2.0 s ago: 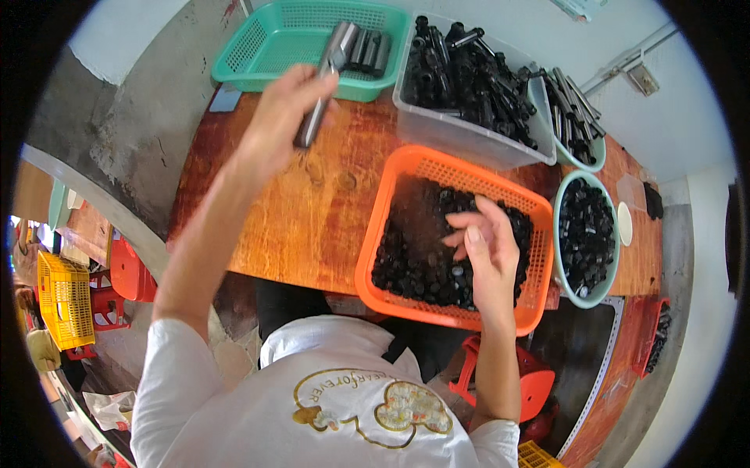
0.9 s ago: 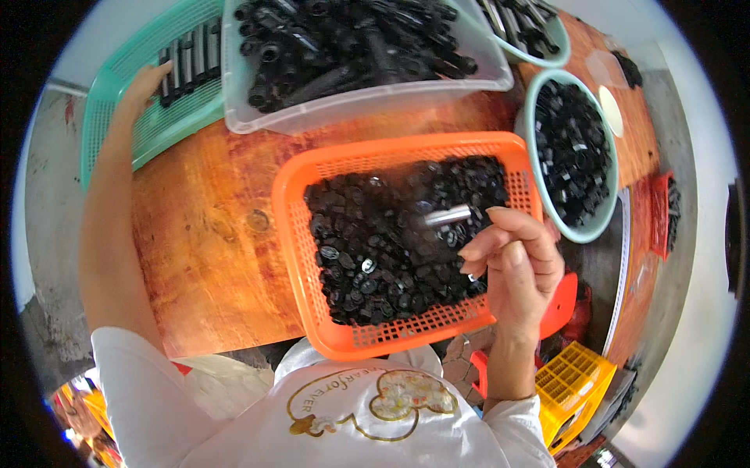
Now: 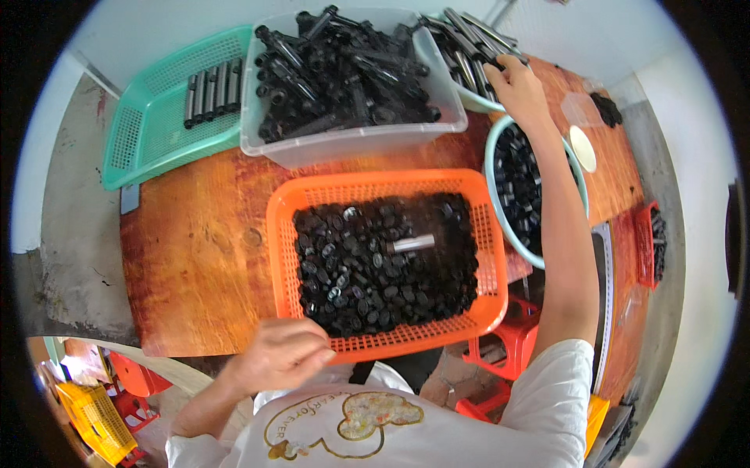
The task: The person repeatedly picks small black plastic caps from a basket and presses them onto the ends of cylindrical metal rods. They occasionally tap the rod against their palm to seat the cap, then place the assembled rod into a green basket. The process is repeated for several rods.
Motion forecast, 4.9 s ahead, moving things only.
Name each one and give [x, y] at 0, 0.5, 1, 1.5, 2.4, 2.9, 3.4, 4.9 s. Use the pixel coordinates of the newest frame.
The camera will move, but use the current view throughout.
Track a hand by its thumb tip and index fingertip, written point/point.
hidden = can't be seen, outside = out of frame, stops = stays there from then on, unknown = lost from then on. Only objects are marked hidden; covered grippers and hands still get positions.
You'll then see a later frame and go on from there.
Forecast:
steel tube with oval side hole: hidden [480, 38] [379, 217] [278, 337] [279, 330] [282, 333] [296, 336] [247, 328]
long black plastic insert with threaded end: hidden hidden hidden hidden hidden hidden [376, 64] [314, 326]
left hand: [329, 351]/[317, 352] [339, 339]/[331, 340] [304, 341]/[313, 283] [250, 329]/[297, 303] [258, 317]/[300, 302] [262, 318]/[302, 304] [281, 320]/[314, 311] [250, 317]/[268, 296]
right hand: [487, 66]/[501, 62] [476, 52]/[488, 52] [416, 281]/[444, 248] [359, 345]/[362, 331] [366, 327]/[368, 321] [372, 322]/[372, 313] [365, 82]/[388, 61] [326, 345]/[322, 314]

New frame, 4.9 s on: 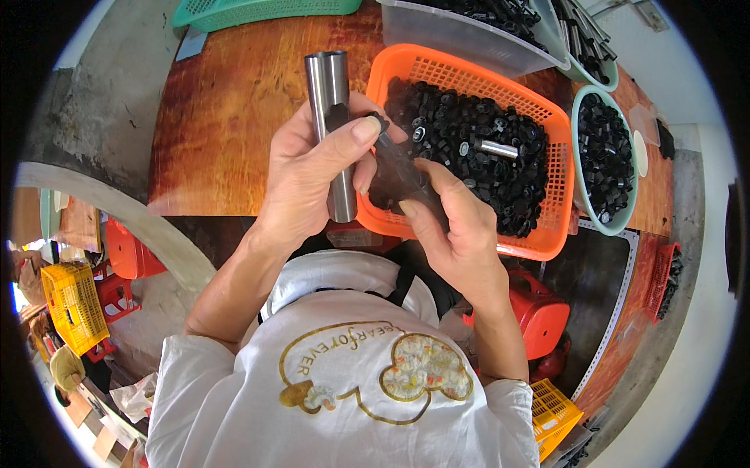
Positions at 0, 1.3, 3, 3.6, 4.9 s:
steel tube with oval side hole: [335, 140] [320, 161] [279, 112] [277, 119] [299, 146]
long black plastic insert with threaded end: [405, 172] [385, 198] [356, 212] [348, 214] [351, 228]
left hand: [356, 118]/[375, 113] [360, 141]/[365, 131] [223, 81]/[282, 77] [218, 81]/[278, 82] [234, 101]/[304, 102]
right hand: [410, 199]/[421, 159] [393, 190]/[390, 223] [348, 250]/[350, 224] [347, 246]/[341, 230] [335, 251]/[336, 235]

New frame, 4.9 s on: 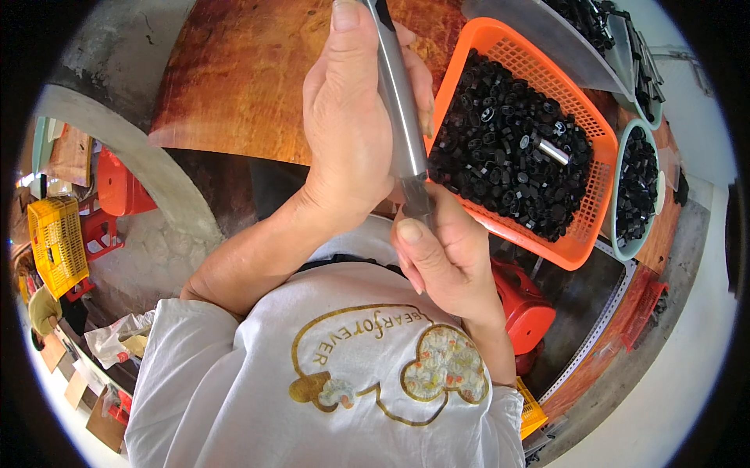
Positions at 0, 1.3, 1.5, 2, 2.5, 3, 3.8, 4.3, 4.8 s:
steel tube with oval side hole: [396, 89] [405, 96] [402, 91] [395, 80] [387, 85] [382, 89] [391, 94] [401, 101] [371, 88]
long black plastic insert with threaded end: [416, 199] [418, 213] [411, 213] [405, 206] [400, 203] [395, 204] [398, 209] [404, 216] [397, 201]
left hand: [330, 6]/[410, 41] [344, 6]/[420, 47] [330, 0]/[427, 48] [334, 13]/[406, 51] [335, 24]/[403, 62] [344, 32]/[396, 83] [341, 23]/[392, 67] [354, 26]/[402, 60] [330, 21]/[387, 43]
right hand: [398, 223]/[391, 202] [429, 181]/[391, 217] [419, 187]/[381, 212] [407, 191]/[389, 221] [376, 214]/[374, 201] [369, 206]/[401, 160] [404, 199]/[383, 216] [407, 196]/[391, 228] [391, 239]/[407, 151]

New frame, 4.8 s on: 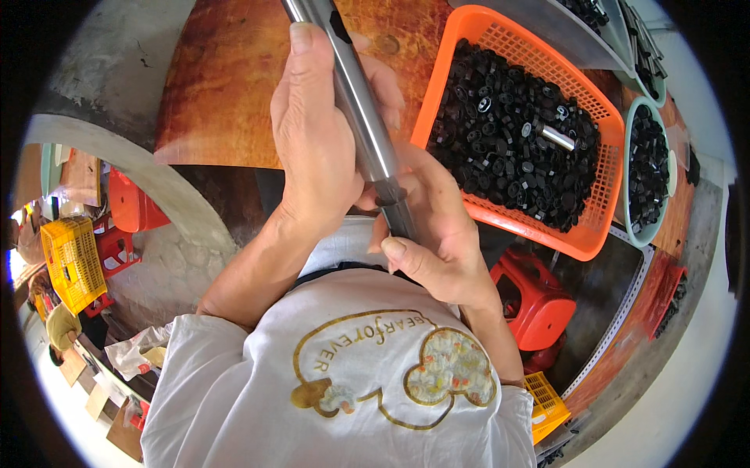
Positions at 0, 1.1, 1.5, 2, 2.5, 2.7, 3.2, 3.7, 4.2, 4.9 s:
steel tube with oval side hole: [352, 89] [380, 122] [378, 107] [392, 114] [390, 109] [392, 116] [390, 123] [426, 91] stops
long black plastic insert with threaded end: [391, 201] [394, 160] [402, 142] [405, 146] [404, 143] [402, 148] [399, 152] [439, 119] stops
left hand: [298, 29]/[365, 42] [423, 133]/[407, 122] [408, 124]/[401, 103] [424, 155]/[417, 124] [419, 124]/[411, 108] [416, 139]/[410, 119] [412, 152]/[409, 129] [418, 43]/[449, 54] [450, 37]/[442, 87] [445, 51]/[435, 60]
right hand: [387, 240]/[399, 149] [382, 271]/[445, 159] [416, 233]/[479, 158] [410, 239]/[462, 150] [392, 240]/[456, 194] [382, 253]/[450, 201] [376, 257]/[470, 190] [441, 249]/[514, 142] [442, 224]/[511, 142] [418, 233]/[503, 154]

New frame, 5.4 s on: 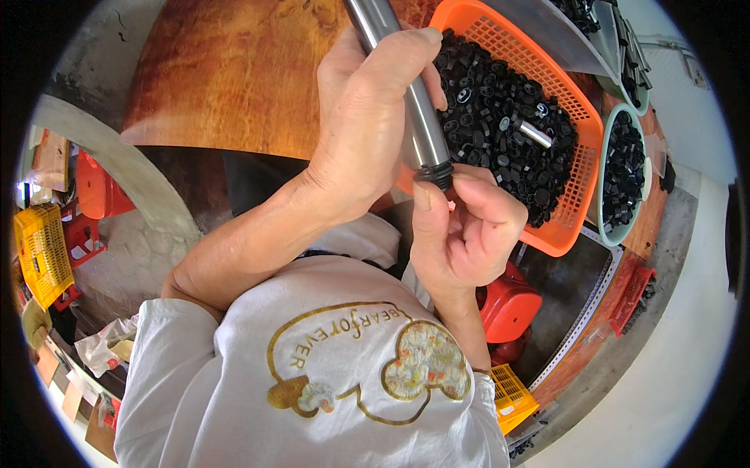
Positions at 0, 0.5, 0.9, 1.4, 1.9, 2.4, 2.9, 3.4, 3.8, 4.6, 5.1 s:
steel tube with oval side hole: [407, 80] [414, 81] [417, 76] [413, 73] [430, 74] [441, 72] [427, 77] [431, 82] [439, 85] [450, 98] [442, 97]
long black plastic insert with threaded end: [416, 105] [422, 108] [427, 103] [424, 97] [433, 99] [443, 97] [426, 102] [431, 107] [435, 110] [445, 123] [438, 123]
left hand: [428, 30]/[423, 48] [432, 32]/[430, 63] [434, 26]/[433, 79] outside/[431, 24] [442, 2]/[453, 33] [464, 9]/outside [452, 1]/outside [451, 22]/[448, 11] outside/[483, 26] [490, 59]/[475, 52] [484, 65]/[473, 61]
right hand: [410, 191]/[460, 178] [401, 189]/[462, 182] [414, 207]/[475, 166] [442, 178]/[448, 132] [414, 170]/[407, 153] [394, 161]/[425, 166] [384, 169]/[416, 166] [385, 184]/[433, 136] [376, 235]/[466, 109] [383, 247]/[469, 121] [379, 244]/[458, 120]

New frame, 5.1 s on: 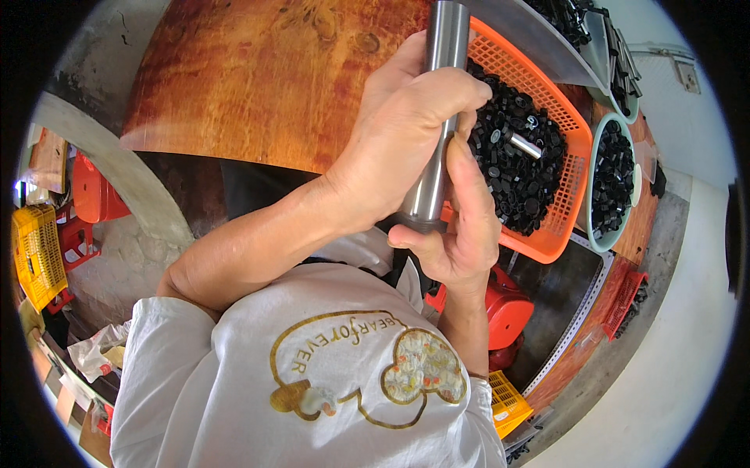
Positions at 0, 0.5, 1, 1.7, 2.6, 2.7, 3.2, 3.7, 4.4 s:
steel tube with oval side hole: [438, 115] [428, 110] [421, 107] [430, 133] [424, 114] [408, 118] [438, 161] [427, 153] [384, 131]
long black plastic insert with threaded end: [434, 138] [426, 132] [419, 128] [429, 153] [419, 132] [404, 132] [429, 172] [420, 164] [379, 143]
left hand: [478, 85]/[468, 80] [465, 68]/[459, 56] [458, 65]/[451, 51] [464, 97]/[446, 99] [469, 90]/[469, 57] [431, 73]/[472, 61] [426, 92]/[460, 194] [403, 96]/[460, 150] [368, 84]/[416, 98]
right hand: [377, 252]/[453, 135] [377, 238]/[442, 129] [372, 230]/[475, 98] [383, 260]/[469, 134] [367, 238]/[477, 115] [422, 285]/[504, 115] [499, 93]/[507, 42] [479, 86]/[502, 39] [468, 153]/[482, 152]

